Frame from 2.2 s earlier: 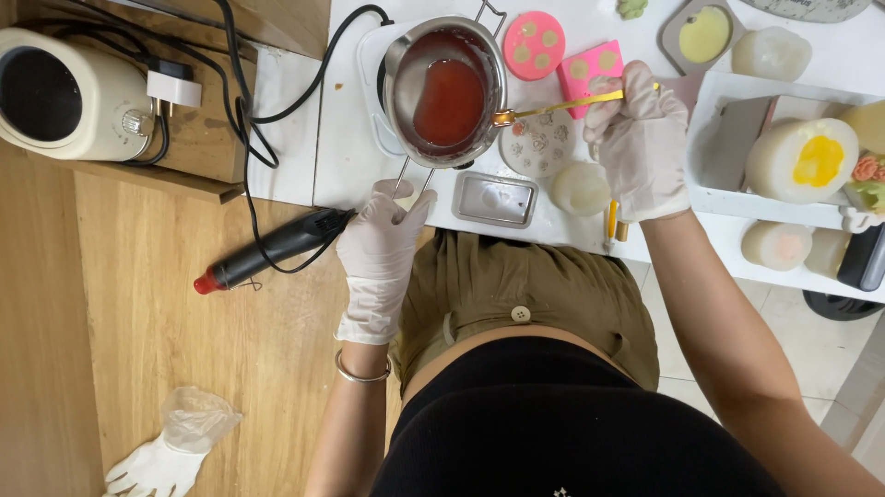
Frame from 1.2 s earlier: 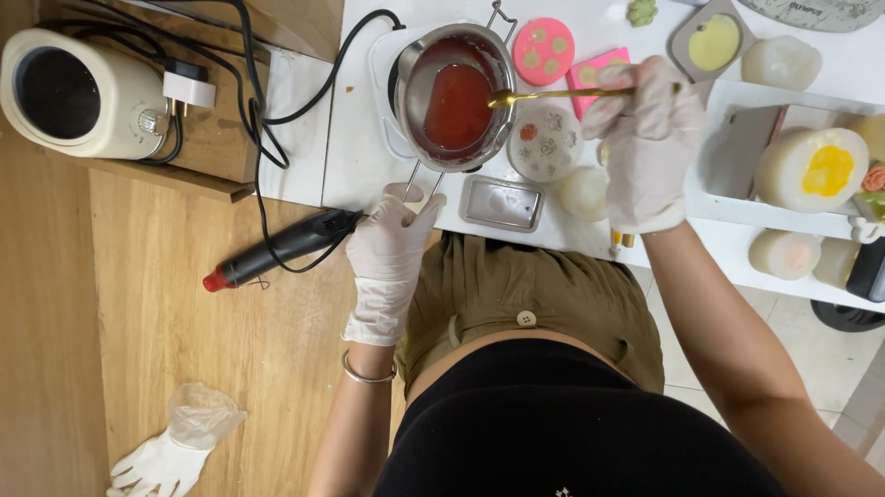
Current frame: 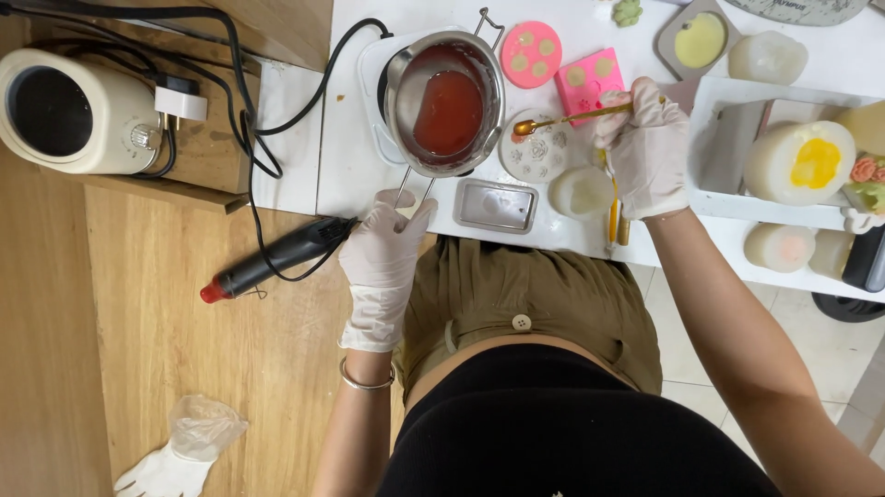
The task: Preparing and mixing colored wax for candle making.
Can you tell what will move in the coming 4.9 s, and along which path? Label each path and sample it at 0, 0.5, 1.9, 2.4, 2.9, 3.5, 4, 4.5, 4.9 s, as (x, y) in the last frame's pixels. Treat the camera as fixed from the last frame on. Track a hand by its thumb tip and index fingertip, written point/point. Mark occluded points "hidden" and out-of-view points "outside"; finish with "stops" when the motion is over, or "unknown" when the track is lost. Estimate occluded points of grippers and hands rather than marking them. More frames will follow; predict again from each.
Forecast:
steel melting pot with wire handle: (444, 104) (445, 104) (443, 106) (444, 105) (441, 102) (438, 97) (433, 96) (428, 97) (425, 94)
long gold spoon: (581, 116) (573, 124) (576, 111) (576, 123) (577, 102) (479, 109) (449, 133) (447, 135) (417, 120)
right hand: (644, 77)/(619, 106) (615, 93)/(595, 119) (647, 70)/(630, 98) (619, 94)/(600, 115) (662, 81)/(618, 104) (508, 132)/(499, 124) (469, 160)/(465, 133) (452, 176)/(457, 141) (433, 188)/(427, 141)

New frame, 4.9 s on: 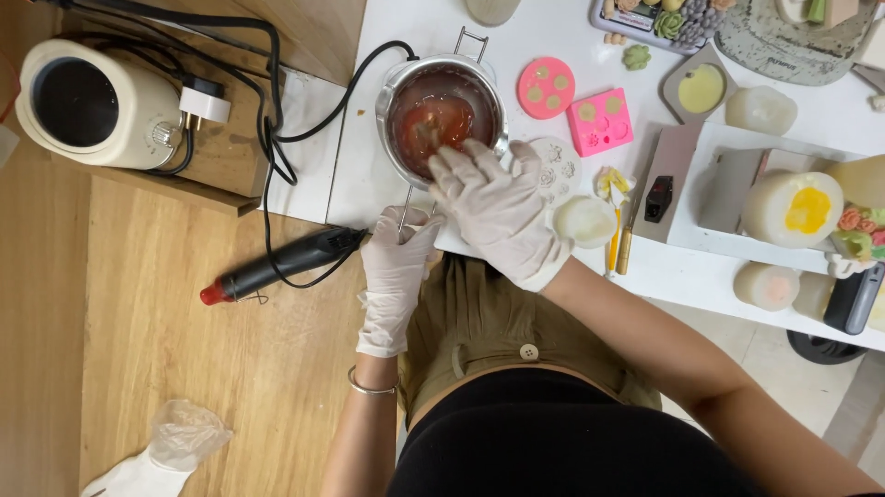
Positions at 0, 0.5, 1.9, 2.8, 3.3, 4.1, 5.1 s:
long gold spoon: (434, 145) (440, 134) (428, 167) (459, 153) (457, 167) (433, 173) (440, 177)
right hand: (446, 209)/(443, 164) (420, 196)/(428, 162) (430, 209)/(425, 199) (433, 193)/(445, 164) (445, 206)/(438, 181) (425, 210)/(432, 201) (423, 211)/(441, 184)

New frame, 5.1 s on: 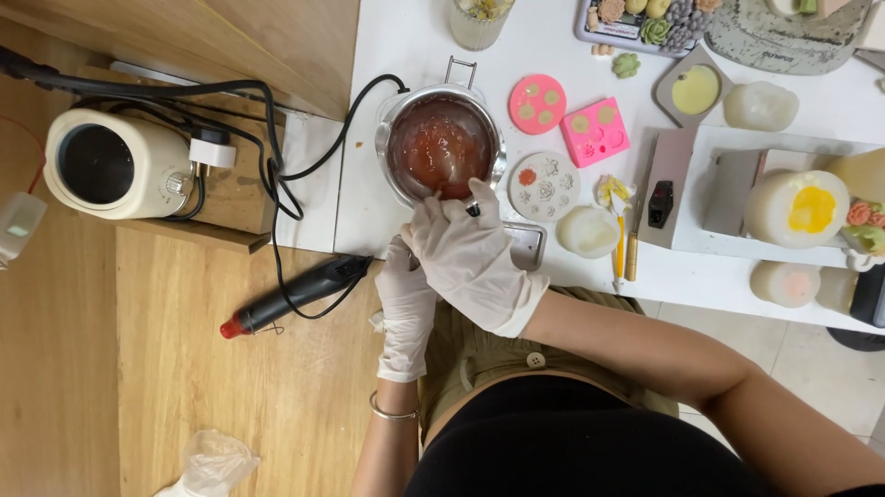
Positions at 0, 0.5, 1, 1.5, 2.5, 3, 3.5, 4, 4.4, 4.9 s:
steel melting pot with wire handle: (441, 148) (445, 149) (447, 148) (448, 148) (442, 144) (459, 134) (456, 138) (458, 130) (439, 132) (427, 90)
long gold spoon: (437, 193) (451, 187) (453, 184) (456, 185) (458, 154) (549, 130) (541, 137) (529, 137) (494, 136) (494, 136)
left hand: (439, 244)/(429, 237) (437, 241)/(431, 235) (439, 246)/(432, 236) (442, 247)/(433, 232) (446, 239)/(433, 243) (455, 236)/(433, 234) (456, 237)/(433, 237) (459, 230)/(437, 226) (442, 230)/(427, 224) (450, 177)/(364, 128)
right hand: (422, 227)/(438, 200) (429, 218)/(447, 203) (435, 216)/(450, 197) (443, 227)/(452, 195) (452, 190)/(458, 165) (604, 107)/(584, 125) (581, 125)/(565, 128) (571, 125)/(549, 121) (633, 240)/(618, 204) outside

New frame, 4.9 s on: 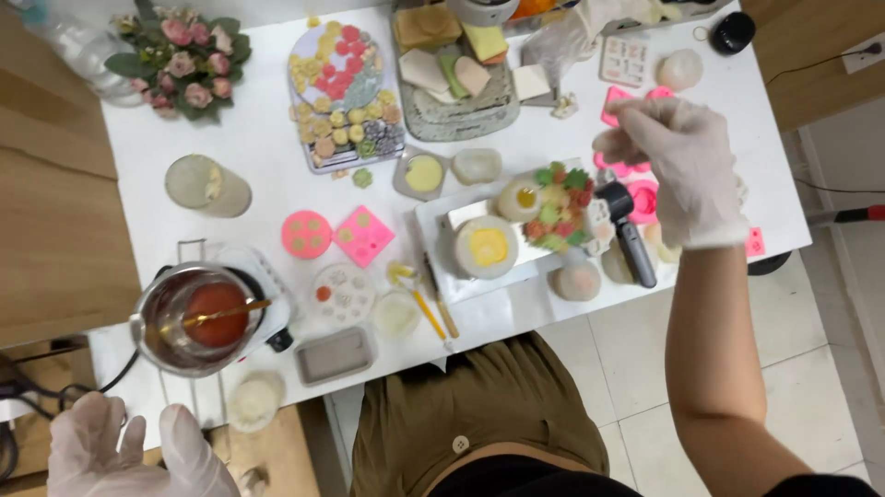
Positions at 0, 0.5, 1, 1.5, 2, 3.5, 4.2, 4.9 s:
small zip bag of yellow dye: hidden outside outside (404, 202) (306, 421) (240, 464) (203, 460) (190, 471)
small zip bag of red dye: hidden (498, 3) outside (404, 204) (320, 407) (261, 437) (267, 363) (277, 391)
left hand: (179, 396)/(77, 412) (401, 268)/(376, 258) (540, 103)/(515, 86) (440, 209)/(433, 199) (328, 416)/(316, 422) (243, 463)/(230, 433) (184, 467)/(193, 466) (273, 417)/(270, 395)
right hand: (622, 112)/(615, 115) outside outside (458, 224)/(446, 200) (352, 402)/(334, 402) (283, 410)/(277, 404) (285, 338)/(281, 338) (264, 364)/(256, 367)

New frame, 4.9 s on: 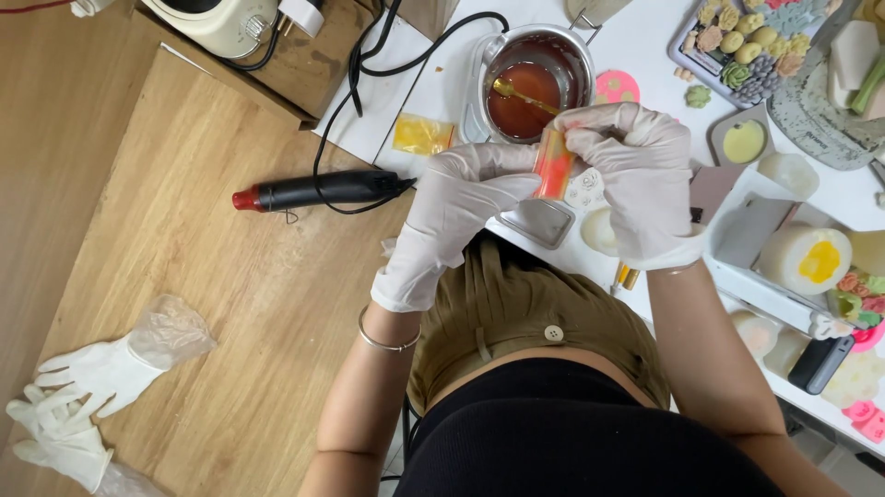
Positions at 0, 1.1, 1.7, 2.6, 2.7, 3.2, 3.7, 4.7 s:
small zip bag of red dye: (555, 163) (527, 126) (535, 204) (543, 175) (543, 168) (539, 151) (559, 181) (538, 173)
left hand: (535, 179)/(538, 159) (553, 173)/(543, 143) (549, 245)/(539, 237) (553, 203)/(543, 201) (557, 201)/(543, 203) (572, 201)/(551, 202) (565, 232)/(552, 105) (553, 201)/(536, 128)
right hand: (573, 132)/(567, 126) (551, 143)/(552, 149) (545, 227)/(549, 227) (574, 200)/(571, 204) (570, 198)/(592, 184) (573, 197)/(571, 181) (594, 187)/(605, 175) (584, 200)/(580, 179)

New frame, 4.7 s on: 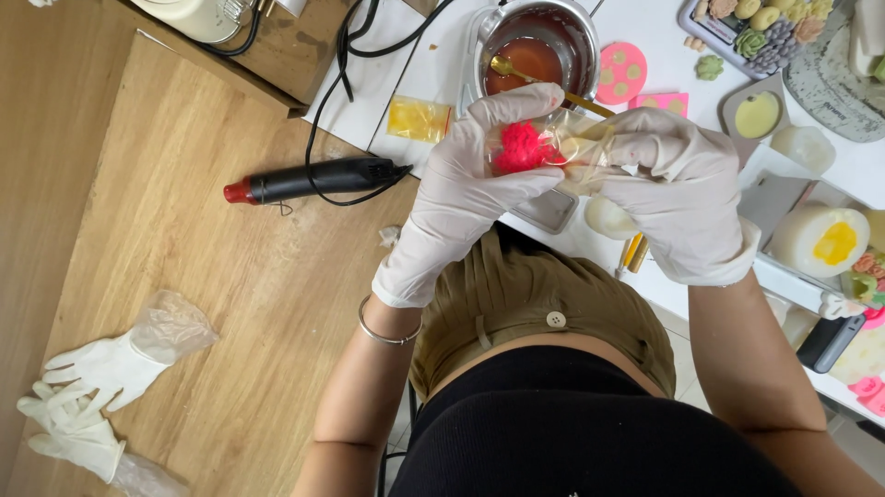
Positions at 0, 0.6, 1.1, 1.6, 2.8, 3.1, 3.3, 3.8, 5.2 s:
small zip bag of red dye: (545, 149) (546, 146) (427, 133) (420, 140) (482, 107) (499, 100) (493, 120) (529, 101) (423, 133)
left hand: (560, 180)/(545, 100) (555, 158)/(539, 102) (425, 149)/(402, 108) (418, 158)/(398, 114) (443, 109)/(448, 70) (477, 129)/(402, 46) (490, 123)/(466, 75) (514, 102)/(512, 68) (393, 127)/(394, 128)
right hand: (593, 180)/(591, 157) (610, 144)/(619, 150) (573, 41)/(571, 36) (573, 49)/(590, 48) (655, 38)/(566, 74) (553, 101)/(552, 90) (545, 124)/(547, 113) (561, 102)/(561, 75) (617, 104)/(650, 72)

